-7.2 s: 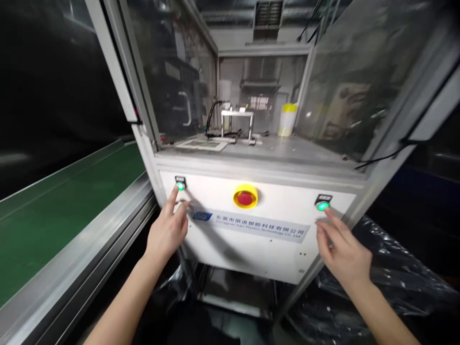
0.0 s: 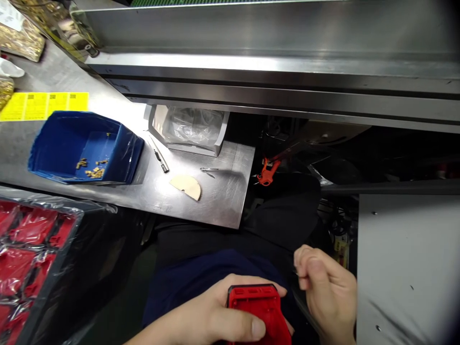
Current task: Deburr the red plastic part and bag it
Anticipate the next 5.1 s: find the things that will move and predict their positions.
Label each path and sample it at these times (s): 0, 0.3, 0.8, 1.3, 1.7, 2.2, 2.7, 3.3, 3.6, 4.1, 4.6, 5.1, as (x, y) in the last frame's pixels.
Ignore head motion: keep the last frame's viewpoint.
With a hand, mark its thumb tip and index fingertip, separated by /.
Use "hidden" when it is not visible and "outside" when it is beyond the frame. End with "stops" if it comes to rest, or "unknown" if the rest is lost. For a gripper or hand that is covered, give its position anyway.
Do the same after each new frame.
red plastic housing with black trim: (257, 314) (261, 314) (259, 317) (254, 326) (247, 324) (249, 303) (250, 297) (248, 295) (249, 295) (249, 303) (250, 315) (250, 319)
small metal nail clippers: (208, 172) (208, 172) (208, 172) (208, 172) (228, 184) (268, 278) (256, 277) (255, 277) (252, 275) (274, 247) (257, 276) (256, 276)
left hand: (269, 340)/(285, 297) (278, 333)/(290, 314) (264, 316)/(289, 318) outside/(284, 304) outside/(274, 298) (263, 338)/(271, 284) (270, 329)/(268, 267) (270, 328)/(266, 271) (265, 317)/(270, 273) (241, 293)/(259, 250) (256, 314)/(266, 265) (258, 317)/(266, 257)
right hand: (305, 260)/(300, 281) (283, 309)/(246, 279) (300, 323)/(267, 290) (214, 181)/(213, 170) (223, 189)/(225, 185) (266, 291)/(262, 282) (260, 293)/(251, 276) (262, 290)/(250, 279) (259, 285)/(247, 277) (272, 258)/(269, 244) (267, 289)/(256, 280) (269, 291)/(256, 279)

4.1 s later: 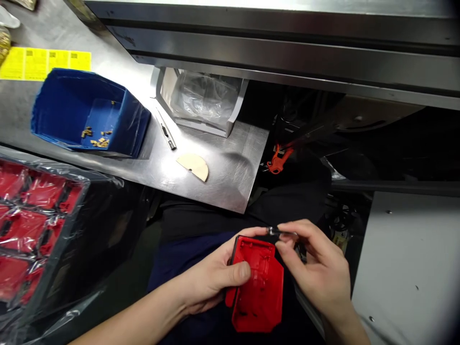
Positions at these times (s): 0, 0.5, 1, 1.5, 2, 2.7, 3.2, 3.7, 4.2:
red plastic housing with black trim: (256, 284) (256, 295) (255, 299) (258, 287) (254, 274) stops
small metal nail clippers: (280, 233) (260, 262) (258, 263) (299, 249) (263, 268) (254, 268) (259, 263) (257, 263) (256, 265)
left hand: (250, 274)/(266, 234) (265, 296)/(273, 250) (267, 299)/(272, 242) (266, 299)/(264, 236) (275, 315)/(264, 234) (272, 308)/(265, 233) (269, 300)/(263, 230) (268, 302)/(263, 230) (269, 304)/(263, 232)
right hand: (279, 243)/(279, 229) (273, 272)/(263, 263) (275, 274)/(263, 261) (296, 260)/(300, 246) (262, 271)/(264, 281) (254, 269)/(259, 281) (256, 268)/(257, 268) (257, 266)/(258, 266) (255, 268)/(255, 272)

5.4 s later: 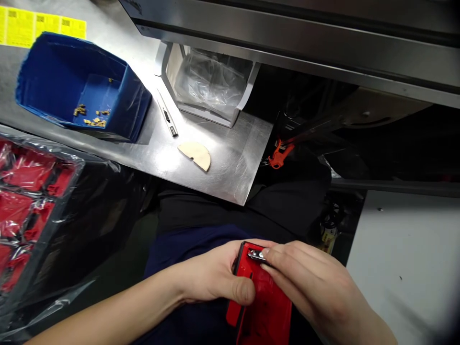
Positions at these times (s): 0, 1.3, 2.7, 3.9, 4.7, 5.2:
red plastic housing with black trim: (260, 293) (245, 287) (261, 227) (242, 218) (245, 212) (246, 216)
small metal nail clippers: (258, 256) (230, 148) stops
left hand: (264, 302)/(296, 259) outside/(263, 243) (263, 229)/(271, 214) (224, 188)/(230, 168) (248, 199)/(244, 185) (247, 205)/(251, 196)
right hand: (275, 275)/(261, 264) (230, 156)/(238, 148) (261, 239)/(251, 238) (240, 251)/(234, 249) (266, 213)/(255, 205) (251, 221)/(244, 215)

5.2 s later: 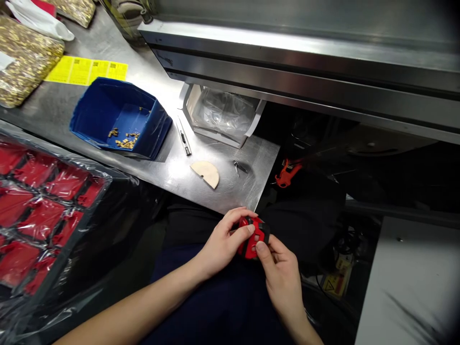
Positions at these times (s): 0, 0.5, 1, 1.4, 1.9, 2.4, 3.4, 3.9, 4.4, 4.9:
red plastic housing with black trim: (252, 238) (243, 237) (253, 245) (251, 251) (247, 243) (250, 248) (260, 232) (259, 233) (270, 232) (221, 243)
left hand: (253, 227)/(257, 217) (240, 208)/(249, 221) (252, 221)/(260, 211) (255, 227)/(267, 227) (249, 215)/(258, 219) (262, 237)/(267, 228) (257, 263)/(256, 212) (262, 267)/(252, 206) (251, 258)/(247, 203) (212, 213)/(240, 208)
right hand: (257, 243)/(250, 236) (241, 257)/(236, 255) (260, 247)/(256, 239) (254, 247)/(250, 241) (253, 245)/(253, 264) (263, 229)/(263, 249) (275, 225)/(267, 239) (275, 229)/(266, 245) (281, 231)/(271, 233) (242, 237)/(237, 259)

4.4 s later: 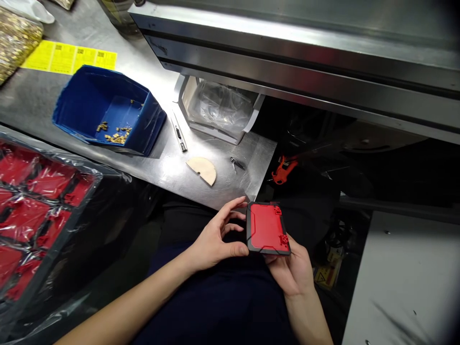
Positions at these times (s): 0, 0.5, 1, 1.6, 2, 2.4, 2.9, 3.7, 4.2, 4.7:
red plastic housing with black trim: (267, 228) (219, 241) (190, 240) (197, 231) (198, 231) (190, 280) (196, 282) (196, 281) (202, 276) (197, 278)
cream half-round pad: (203, 170) (203, 170) (196, 168) (218, 237) (205, 235) (212, 289) (198, 285) (218, 291) (199, 287) (219, 282)
left hand: (250, 255)/(245, 199) (210, 210)/(237, 205) (175, 211)/(201, 208) (188, 204)/(210, 214) (195, 202)/(211, 214) (192, 229)/(215, 233) (197, 234)/(216, 238) (198, 232)/(215, 235) (206, 230)/(222, 241) (202, 229)/(218, 237)
right hand: (279, 227)/(268, 229) (240, 234)/(235, 256) (192, 178)/(203, 161) (220, 245)/(221, 237) (208, 240)/(214, 239) (223, 298)/(220, 295) (217, 294)/(221, 301) (224, 296)/(224, 303) (219, 296)/(223, 300) (226, 287)/(227, 293)

